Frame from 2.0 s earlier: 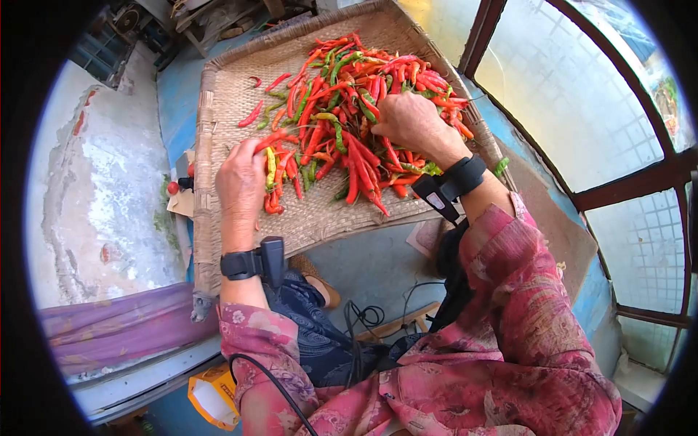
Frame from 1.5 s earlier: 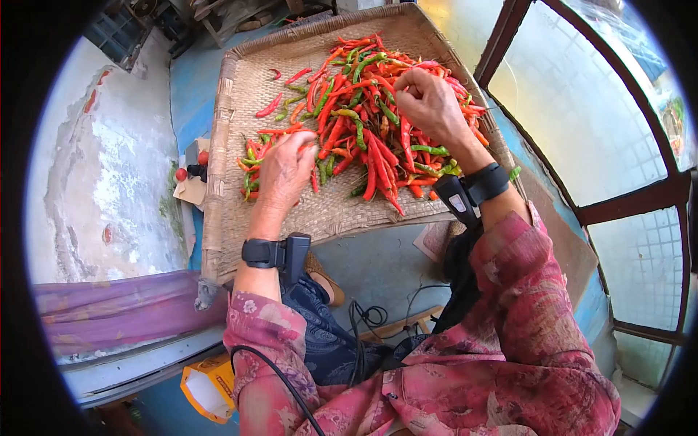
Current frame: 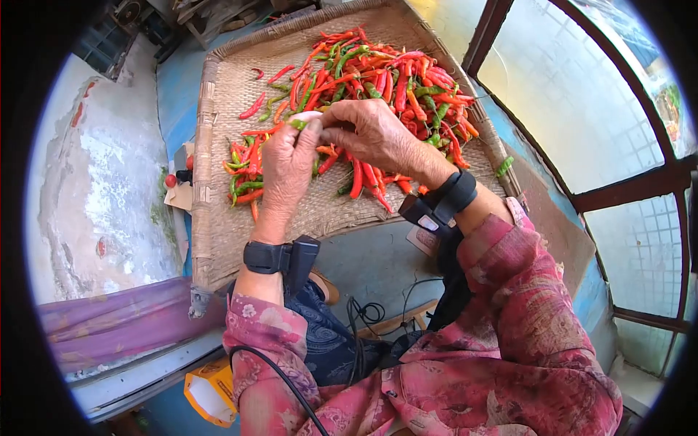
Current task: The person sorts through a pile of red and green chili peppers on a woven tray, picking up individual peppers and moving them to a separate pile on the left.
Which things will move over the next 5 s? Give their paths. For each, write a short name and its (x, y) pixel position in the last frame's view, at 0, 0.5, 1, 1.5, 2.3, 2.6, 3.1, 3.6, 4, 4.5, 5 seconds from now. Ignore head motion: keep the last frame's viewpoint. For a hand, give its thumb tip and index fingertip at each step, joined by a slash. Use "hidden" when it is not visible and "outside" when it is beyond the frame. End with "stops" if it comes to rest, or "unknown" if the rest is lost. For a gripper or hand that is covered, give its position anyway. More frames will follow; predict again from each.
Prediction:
light green chili: (299, 123) (233, 167) (239, 170) (239, 170) (239, 170) (239, 170) hidden hidden hidden hidden hidden
tapered red chili: hidden hidden (330, 122) (226, 150) (229, 175) stops
handful of red chilies: hidden hidden hidden (363, 162) (367, 108) (374, 84) (375, 100) (326, 157) (374, 111) (332, 115) (320, 142)
long red chili: hidden hidden hidden hidden hidden hidden hidden (280, 134) (229, 151) (244, 189) (244, 189)
left hand: (318, 123)/(320, 119) (226, 169)/(219, 159) (344, 142)/(342, 135) (232, 159)/(222, 155) (349, 137)/(341, 121) (371, 144)/(372, 120) (226, 148)/(231, 141) (301, 137)/(308, 142) (246, 148)/(236, 153) (344, 146)/(346, 153) (319, 155)/(323, 155)
right hand: (330, 132)/(328, 124) (384, 125)/(387, 112) (334, 133)/(341, 85) (350, 162)/(368, 134) (359, 95)/(362, 88) (366, 86)/(375, 74) (371, 70)/(372, 81) (304, 148)/(310, 149) (358, 72)/(352, 94) (313, 111)/(324, 128) (306, 114)/(325, 128)

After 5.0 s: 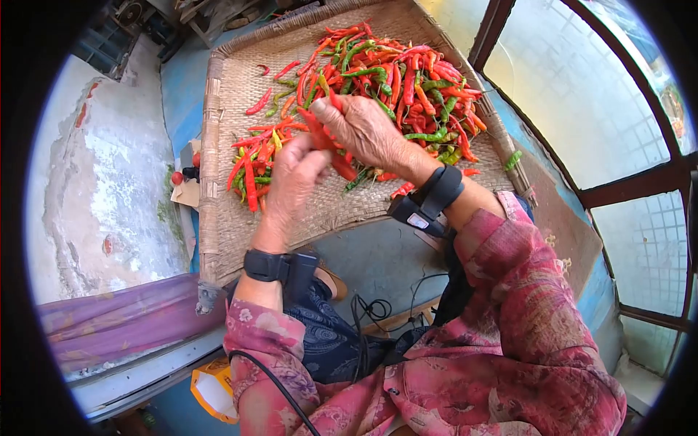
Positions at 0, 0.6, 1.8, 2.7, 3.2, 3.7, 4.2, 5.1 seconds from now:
handful of red chilies: (328, 135) (328, 118) hidden hidden hidden hidden hidden hidden
curved orange-red chili: hidden hidden hidden (323, 126) (230, 125) hidden hidden hidden
left hand: (327, 149)/(331, 149) (292, 152)/(282, 142) (336, 141)/(327, 136) (292, 141)/(282, 117) (237, 130)/(231, 127) (304, 137)/(292, 118) (245, 131)/(242, 136) (329, 154)/(327, 143)
right hand: (314, 108)/(333, 122) (318, 125)/(322, 125) (331, 119)/(333, 116) (334, 139)/(335, 133) (357, 160)/(364, 145) (352, 121)/(355, 120) (340, 141)/(339, 132) (350, 150)/(344, 142)

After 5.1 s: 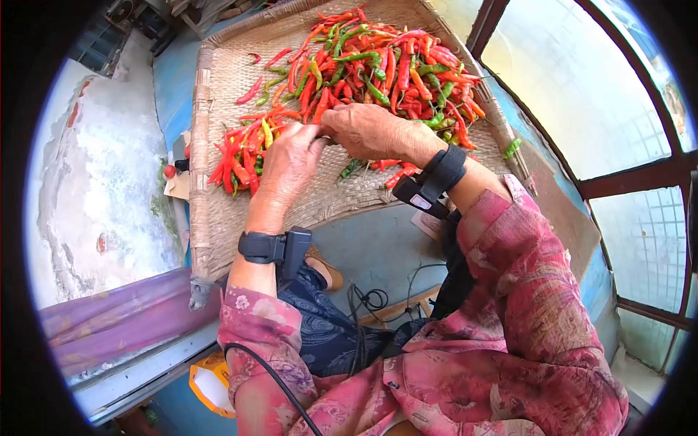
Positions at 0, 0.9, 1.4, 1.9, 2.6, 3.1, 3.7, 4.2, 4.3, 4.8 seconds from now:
dark green chili: hidden (324, 114) (317, 97) (220, 127) (220, 127) (220, 127) (220, 127) hidden hidden hidden
short green chili: hidden hidden hidden (314, 117) (265, 103) (250, 110) (233, 119) hidden hidden hidden
orange-yellow chili: hidden hidden (345, 134) (345, 134) (345, 134) (310, 145) (284, 107) (258, 117) (253, 120) (226, 132)
plump red chili: hidden hidden hidden hidden hidden hidden hidden (311, 130) (306, 125) (279, 87)
left hand: (321, 141)/(318, 130) (294, 125)/(289, 118) (325, 118)/(328, 118) (272, 118)/(272, 114) (256, 108)/(260, 108) (258, 112)/(259, 108) (282, 114)/(289, 121) (242, 114)/(242, 108) (245, 113)/(250, 109) (294, 114)/(303, 120)
right hand: (343, 137)/(337, 128) (331, 123)/(333, 113) (326, 102)/(329, 107) (314, 98)/(323, 109) (304, 112)/(304, 105) (334, 149)/(335, 146) (297, 135)/(301, 130) (329, 136)/(331, 132) (327, 131)/(327, 128) (292, 95)/(291, 109)

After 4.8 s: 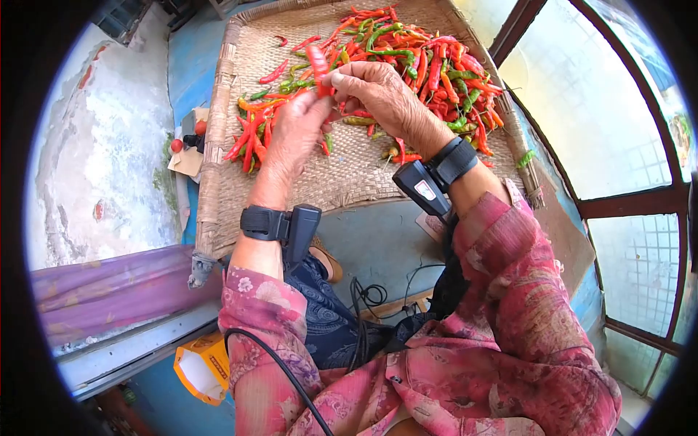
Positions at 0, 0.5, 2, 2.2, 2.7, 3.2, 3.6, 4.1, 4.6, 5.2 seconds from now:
slender red chili: hidden hidden (353, 84) (269, 66) hidden hidden hidden hidden hidden hidden
thin red chili: hidden hidden (392, 166) (392, 166) (366, 127) (365, 106) (255, 83) hidden hidden hidden
curved green chili: hidden hidden hidden hidden hidden hidden hidden (412, 35) (339, 86) (236, 108)
left hand: (331, 96)/(337, 103) (268, 87)/(271, 84) (336, 101)/(336, 95) (261, 87)/(262, 82) (290, 83)/(293, 81) (357, 124)/(353, 112) (256, 92)/(249, 94) (307, 98)/(303, 96) (346, 78)/(351, 85) (294, 83)/(302, 86)
right hand: (335, 76)/(329, 90) (360, 123)/(361, 117) (354, 103)/(353, 97) (387, 135)/(379, 132) (387, 130)/(388, 126) (370, 114)/(372, 108) (401, 71)/(404, 55) (414, 62)/(414, 60) (359, 109)/(365, 101) (349, 109)/(349, 109)

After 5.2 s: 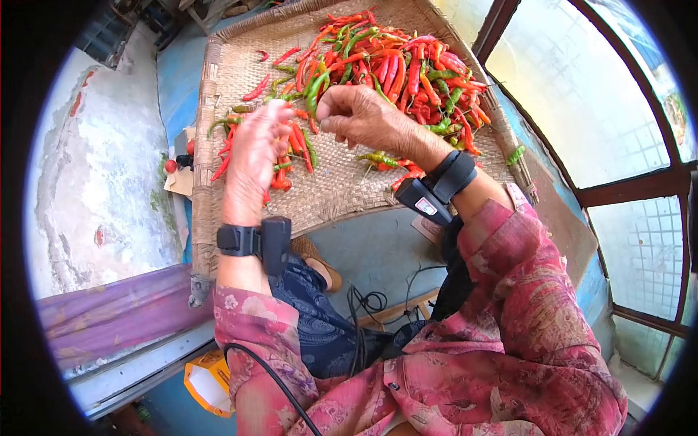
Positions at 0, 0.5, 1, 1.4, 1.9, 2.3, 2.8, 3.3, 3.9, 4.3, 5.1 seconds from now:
pointed green chili: hidden hidden (355, 73) (277, 93) (242, 111) (242, 111) (242, 111) (242, 111) hidden hidden hidden
handful of red and orange chilies: hidden hidden hidden hidden (368, 74) (383, 65) (382, 86) (381, 77) (370, 65) (359, 69) (345, 81)
long bright red chili: hidden hidden hidden hidden hidden hidden (343, 83) (350, 100) hidden hidden hidden
long orange-red chili: hidden hidden hidden hidden hidden hidden hidden hidden (349, 82) (316, 97) (230, 118)
yellow-green chili: hidden hidden hidden hidden hidden hidden hidden hidden (352, 64) (334, 77) (320, 93)
left hand: (268, 103)/(278, 104) (218, 112)/(225, 112) (330, 115)/(329, 110) (300, 103)/(305, 110) (278, 106)/(271, 100) (298, 110)/(298, 108) (347, 89)/(355, 98) (323, 90)/(338, 96) (272, 95)/(288, 104) (310, 92)/(322, 94) (292, 85)/(316, 87)
right hand: (324, 124)/(325, 124) (377, 95)/(387, 89) (362, 94)/(372, 95) (345, 82)/(353, 70) (362, 101)/(355, 85) (386, 77)/(387, 72) (392, 74)/(387, 67) (375, 102)/(379, 93) (371, 75)/(375, 72) (346, 92)/(349, 87) (342, 100)/(337, 94)

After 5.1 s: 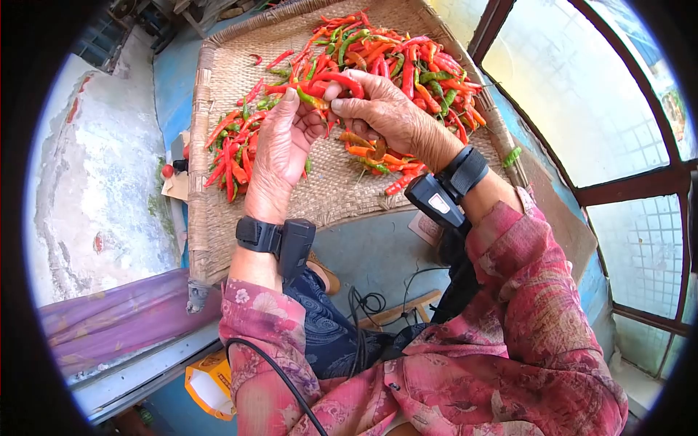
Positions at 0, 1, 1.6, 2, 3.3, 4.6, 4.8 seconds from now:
handful of red and orange chilies: (336, 86) (340, 69) (319, 101) (330, 100) (314, 110) hidden hidden
large red chili: hidden (318, 63) (295, 95) (303, 92) hidden (232, 165) hidden
brownish orange chili: hidden hidden hidden hidden hidden (324, 143) (233, 142)
left hand: (283, 92)/(307, 92) (229, 103)/(238, 104) (293, 103)/(298, 110) (208, 118)/(205, 120) (267, 118)/(257, 103) (333, 152)/(326, 148) (238, 147)/(235, 145)
right hand: (333, 106)/(329, 99) (349, 79)/(355, 99) (317, 106)/(316, 115) (324, 102)/(322, 113) (308, 120)/(312, 135) (341, 67)/(327, 78) (347, 110)/(352, 101)

